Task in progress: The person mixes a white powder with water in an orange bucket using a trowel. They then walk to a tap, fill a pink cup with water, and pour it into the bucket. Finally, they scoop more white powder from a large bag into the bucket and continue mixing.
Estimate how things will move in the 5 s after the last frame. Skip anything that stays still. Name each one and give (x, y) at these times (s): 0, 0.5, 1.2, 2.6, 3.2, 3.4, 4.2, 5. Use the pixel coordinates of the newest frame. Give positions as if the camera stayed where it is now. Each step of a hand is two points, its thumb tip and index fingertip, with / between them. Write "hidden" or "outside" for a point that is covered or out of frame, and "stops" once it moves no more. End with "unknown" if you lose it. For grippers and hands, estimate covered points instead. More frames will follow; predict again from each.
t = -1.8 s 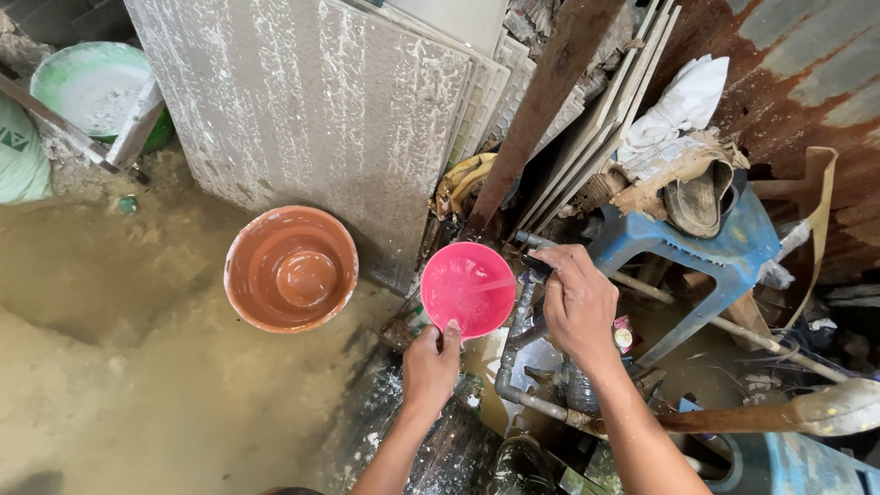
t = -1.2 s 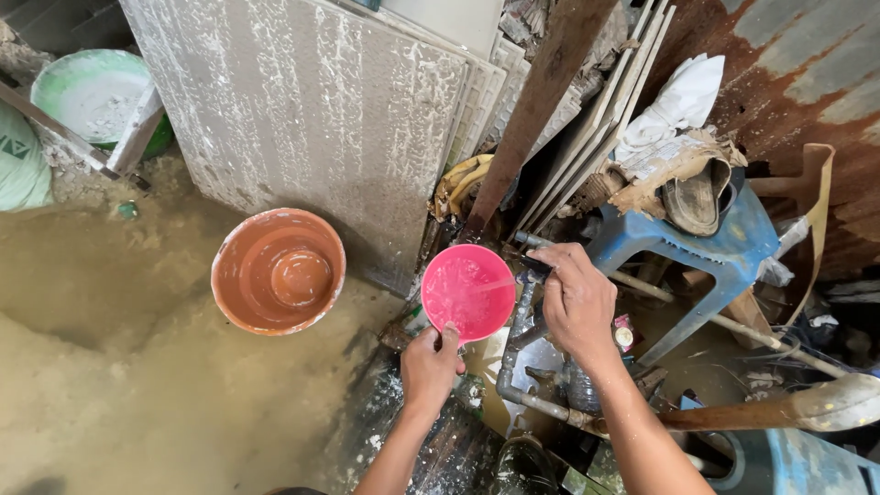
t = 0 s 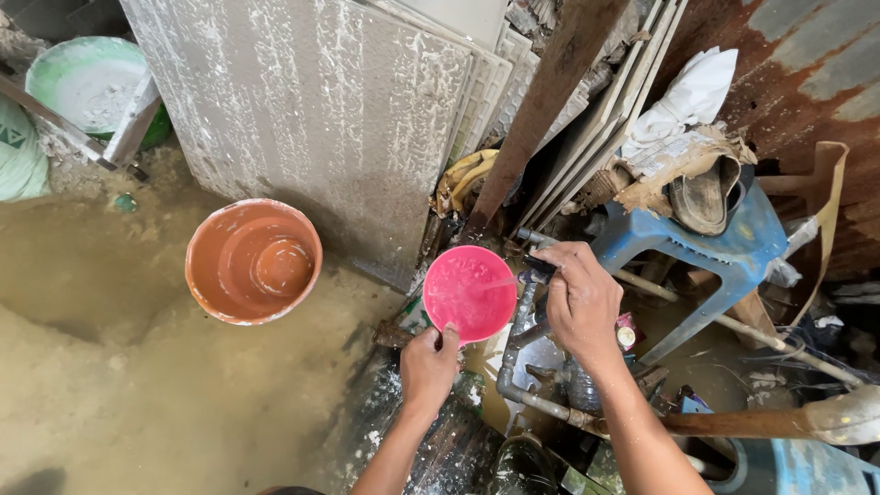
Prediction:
pink plastic cup with handle: (469, 294) (467, 292) (469, 292) (470, 291) (467, 290) (466, 290) (475, 270) (288, 351)
black tap handle: (542, 265) (540, 265) (541, 265) (543, 265) (542, 264) (542, 265) (550, 293) (550, 293)
left hand: (452, 327)/(457, 341) (449, 324)/(452, 347) (451, 325)/(455, 343) (452, 326)/(456, 346) (451, 326)/(455, 346) (451, 324)/(456, 345) (456, 308)/(452, 323) (268, 395)/(274, 404)
right hand: (564, 275)/(541, 254) (564, 276)/(540, 254) (565, 272)/(540, 252) (565, 274)/(541, 255) (565, 274)/(541, 255) (565, 276)/(541, 254) (565, 277)/(540, 271) (239, 234)/(230, 211)

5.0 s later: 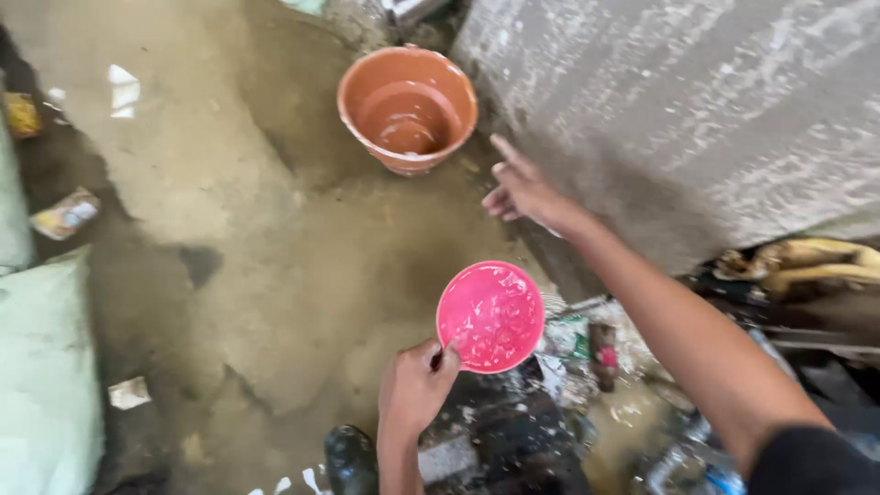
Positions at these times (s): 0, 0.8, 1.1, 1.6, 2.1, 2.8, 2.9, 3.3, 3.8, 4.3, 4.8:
pink plastic cup with handle: (490, 316) (369, 339) (424, 315) (522, 305) (494, 270) (474, 259) (487, 260) (691, 398) (777, 415) (770, 406) (751, 403)
orange bucket: (407, 109) (444, 234) (494, 261) (527, 286) (534, 280) (531, 289) (546, 295) (608, 341) stops
left hand: (454, 347)/(446, 355) (340, 379)/(335, 396) (393, 353)/(380, 373) (502, 328)/(472, 344) (503, 305)/(474, 307) (464, 319)/(457, 299) (473, 319)/(468, 303) (646, 414)/(615, 395) (744, 458)/(698, 437) (740, 460)/(702, 453) (721, 446)/(682, 448)
right hand: (500, 167)/(497, 137) (492, 263)/(496, 263) (528, 303)/(530, 301) (546, 336)/(550, 330) (544, 330)/(549, 326) (550, 335)/(556, 320) (564, 351)/(574, 325) outside outside outside outside

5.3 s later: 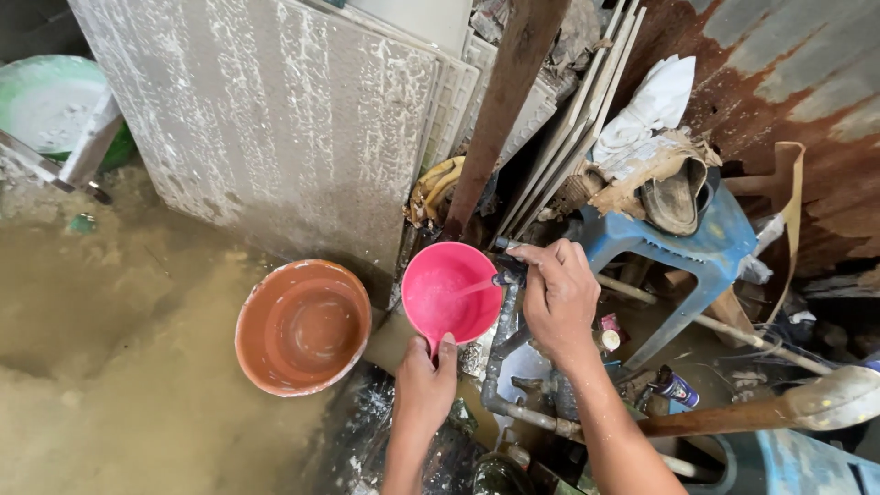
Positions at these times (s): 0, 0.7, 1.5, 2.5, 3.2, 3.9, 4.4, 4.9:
pink plastic cup with handle: (451, 293) (453, 290) (447, 293) (452, 298) (275, 342) (280, 332) (490, 19) (504, 14)
orange bucket: (303, 327) (303, 327) (303, 327) (303, 327) (303, 327) (303, 327) (303, 327) (314, 313)
black tap handle: (520, 264) (517, 264) (517, 264) (548, 298) (556, 290) stops
left hand: (450, 336)/(439, 356) (446, 335)/(438, 351) (438, 339)/(431, 356) (437, 344)/(433, 354) (304, 375)/(291, 379) (304, 391)/(292, 371) (404, 17)/(414, 12) (260, 294)/(227, 294)
right hand: (534, 262)/(516, 250) (538, 268)/(521, 254) (541, 269)/(523, 255) (565, 288)/(548, 294) (389, 376)/(376, 346) (402, 344)/(391, 337) (438, 358)/(425, 351) (385, 316)/(395, 298)

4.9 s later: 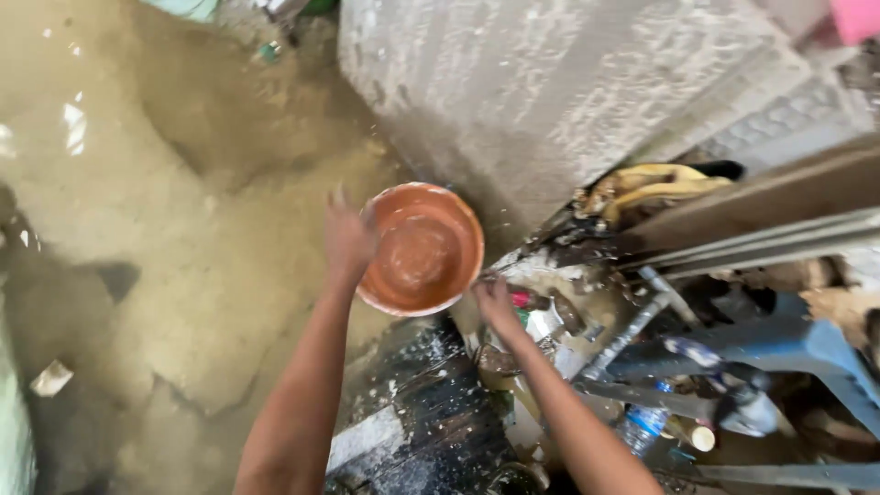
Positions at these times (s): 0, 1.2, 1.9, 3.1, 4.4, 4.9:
orange bucket: (418, 249) hidden hidden hidden outside outside

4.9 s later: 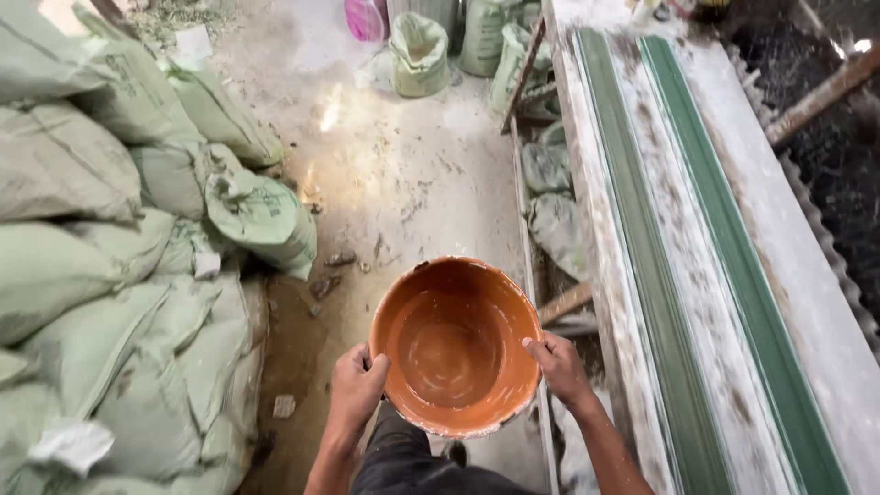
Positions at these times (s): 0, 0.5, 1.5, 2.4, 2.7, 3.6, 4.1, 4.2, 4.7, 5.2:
orange bucket: (455, 346) (405, 105) outside (441, 92) (445, 103) (429, 36) stops
small open green sack of white powder: (418, 55) (418, 55) (418, 55) (418, 55) (418, 55) (432, 57) (429, 55) (426, 52) (427, 50) (426, 39)
left hand: (383, 354)/(380, 366) (361, 137)/(360, 144) outside (422, 107)/(419, 112) (416, 76)/(417, 80) (417, 45)/(417, 41) (410, 49)/(411, 44) (411, 46)/(411, 41) (408, 47)/(411, 46) (419, 30)/(424, 27)
right hand: (529, 338)/(524, 348) (470, 141)/(468, 152) outside/(440, 12) (461, 121)/(462, 130) (472, 120)/(479, 126) (454, 65)/(464, 65) (449, 61)/(458, 60) (443, 54)/(451, 50) (432, 89)/(437, 89) (427, 37)/(428, 38)

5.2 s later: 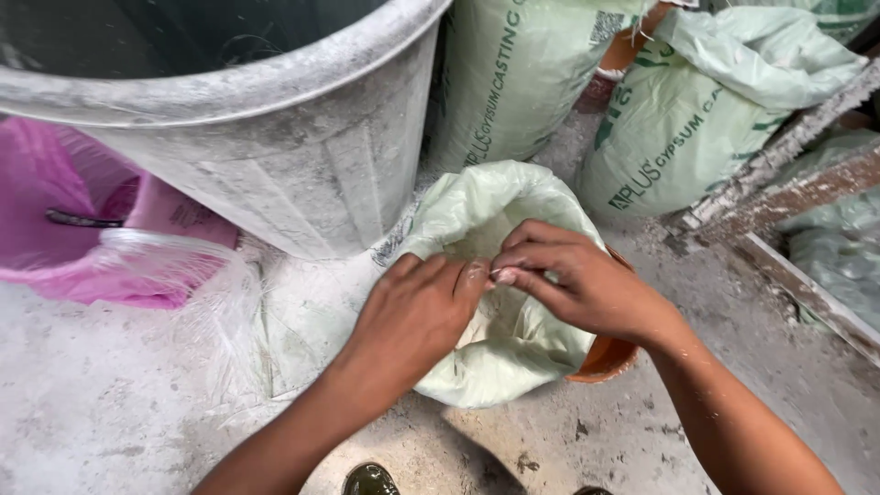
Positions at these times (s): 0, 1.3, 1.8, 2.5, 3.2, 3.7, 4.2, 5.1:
small open green sack of white powder: (498, 286) (417, 265) (421, 276) (422, 282) (438, 307) (431, 292) (433, 285) (431, 280)
left hand: (472, 293)/(475, 258) (309, 225)/(314, 191) (342, 273)/(369, 242) (330, 265)/(360, 245) (367, 309)/(349, 255) (359, 251)/(341, 214) (370, 236)/(350, 226) (364, 232)/(340, 234)
right hand: (507, 281)/(498, 271) (447, 276)/(467, 269) (421, 268)/(438, 265) (414, 303)/(427, 303) (429, 287)/(439, 271) (407, 340)/(408, 334) (391, 292)/(395, 280) (573, 276)/(565, 264)

